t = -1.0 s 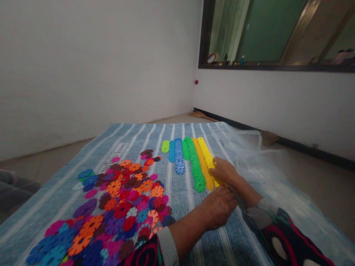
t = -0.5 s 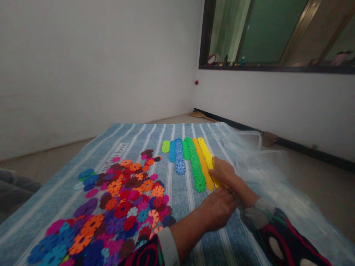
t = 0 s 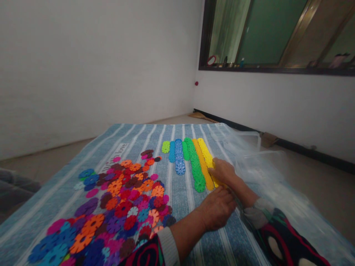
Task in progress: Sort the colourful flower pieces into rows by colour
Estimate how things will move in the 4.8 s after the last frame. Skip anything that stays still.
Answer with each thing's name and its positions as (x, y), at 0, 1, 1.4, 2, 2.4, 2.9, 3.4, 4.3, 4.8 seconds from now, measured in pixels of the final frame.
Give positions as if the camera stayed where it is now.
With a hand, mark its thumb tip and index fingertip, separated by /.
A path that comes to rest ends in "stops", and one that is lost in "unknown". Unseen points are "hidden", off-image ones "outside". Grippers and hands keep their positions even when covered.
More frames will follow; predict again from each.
left hand: (233, 211)/(234, 210) (232, 210)/(233, 208) (232, 210)/(235, 209) (232, 211)/(234, 208) (234, 212)/(234, 208) (209, 204)/(209, 207) (219, 217)/(223, 213) (220, 219)/(226, 210) (219, 220)/(225, 212)
right hand: (210, 169)/(214, 165) (216, 158)/(212, 152) (215, 159)/(210, 151) unknown

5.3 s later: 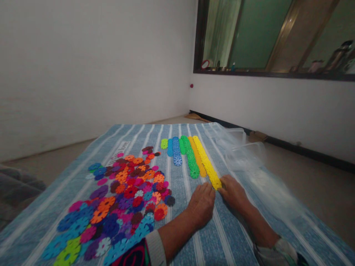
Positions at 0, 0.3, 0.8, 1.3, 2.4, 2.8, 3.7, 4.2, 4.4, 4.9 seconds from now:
green flower piece: (95, 167) (95, 167) (95, 167) (95, 167) (95, 167) (95, 167) (97, 172) (101, 169) (103, 168) (188, 179)
left hand: (211, 198)/(216, 194) (210, 198)/(216, 193) (210, 198)/(214, 194) (210, 200)/(213, 197) (196, 203)/(198, 201) (152, 191)/(154, 193) (96, 177)/(92, 179) unknown
right hand: (221, 188)/(219, 185) (220, 188)/(219, 186) (221, 188)/(219, 185) (222, 189)/(220, 187) (199, 184)/(197, 181) (176, 198)/(173, 198) (172, 207)/(166, 208) (172, 207)/(166, 208) (171, 205)/(165, 204) (169, 207)/(172, 212)

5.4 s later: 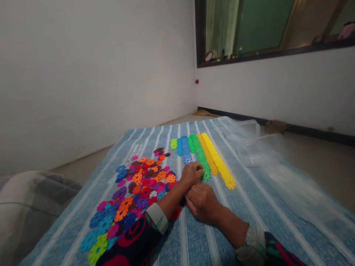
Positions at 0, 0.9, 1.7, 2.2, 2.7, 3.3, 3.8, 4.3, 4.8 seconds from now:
left hand: (201, 171)/(203, 172) (200, 175)/(202, 174) (197, 174)/(198, 177) (143, 178)/(143, 181) (116, 197)/(114, 199) (125, 213)/(127, 209) (129, 213)/(132, 207) (129, 215)/(130, 209) (127, 200)/(121, 213)
right hand: (188, 198)/(189, 201) (203, 186)/(200, 186) (201, 186)/(202, 187) (199, 192)/(202, 196) (198, 197)/(202, 201) stops

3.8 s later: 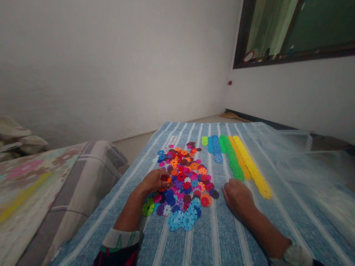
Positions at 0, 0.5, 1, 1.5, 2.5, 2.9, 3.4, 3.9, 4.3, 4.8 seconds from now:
pile of mixed colourful flower pieces: (181, 183) (181, 183) (181, 183) (181, 183) (179, 180) (175, 169) (174, 170) (175, 168) stops
left hand: (168, 185)/(168, 181) (168, 186)/(168, 182) (168, 174)/(163, 182) (164, 173)/(163, 177) (176, 223)/(170, 186) (182, 190)/(174, 174) (176, 182)/(170, 169) (156, 177)/(156, 178) (154, 177)/(155, 178) (154, 180)/(156, 176)
right hand: (225, 188)/(227, 192) (226, 188)/(227, 192) (226, 189)/(229, 193) (215, 195)/(217, 193) (188, 217)/(192, 179) (183, 187)/(186, 165) (186, 174)/(187, 159) (185, 192)/(188, 169) (180, 182)/(184, 168) (205, 194)/(203, 187)

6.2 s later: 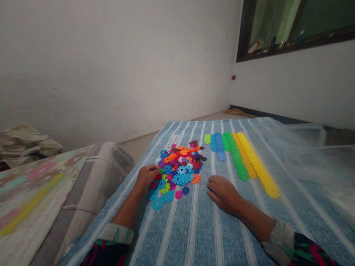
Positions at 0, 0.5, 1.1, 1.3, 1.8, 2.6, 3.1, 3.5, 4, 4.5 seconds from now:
small green flower piece: (161, 171) (206, 150) (227, 144) (226, 145) (227, 149) stops
left hand: (160, 172)/(160, 172) (203, 150)/(207, 150) (223, 145)/(227, 146) (224, 144)/(227, 146) (192, 148)/(193, 149) (166, 201)/(157, 184) (168, 197)/(164, 183) (167, 191)/(165, 180) (164, 185)/(163, 185) (161, 183)/(163, 183)

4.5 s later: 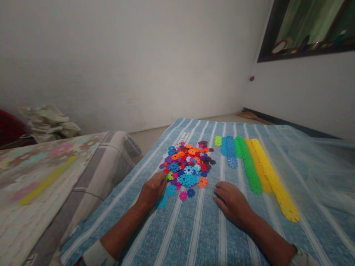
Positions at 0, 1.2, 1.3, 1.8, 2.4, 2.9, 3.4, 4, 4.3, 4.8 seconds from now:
lime green flower piece: (170, 176) (190, 162) (197, 155) (217, 141) stops
lime green flower piece: hidden hidden hidden hidden hidden hidden hidden (171, 176) (169, 173) (170, 166)
left hand: (166, 179)/(169, 179) (188, 161)/(189, 167) (195, 154)/(196, 160) (213, 142)/(216, 140) (213, 141)/(215, 137) (212, 144)/(214, 140) (204, 144)/(206, 145) (171, 178)/(166, 179) (170, 178)/(165, 175) (171, 165)/(164, 166)

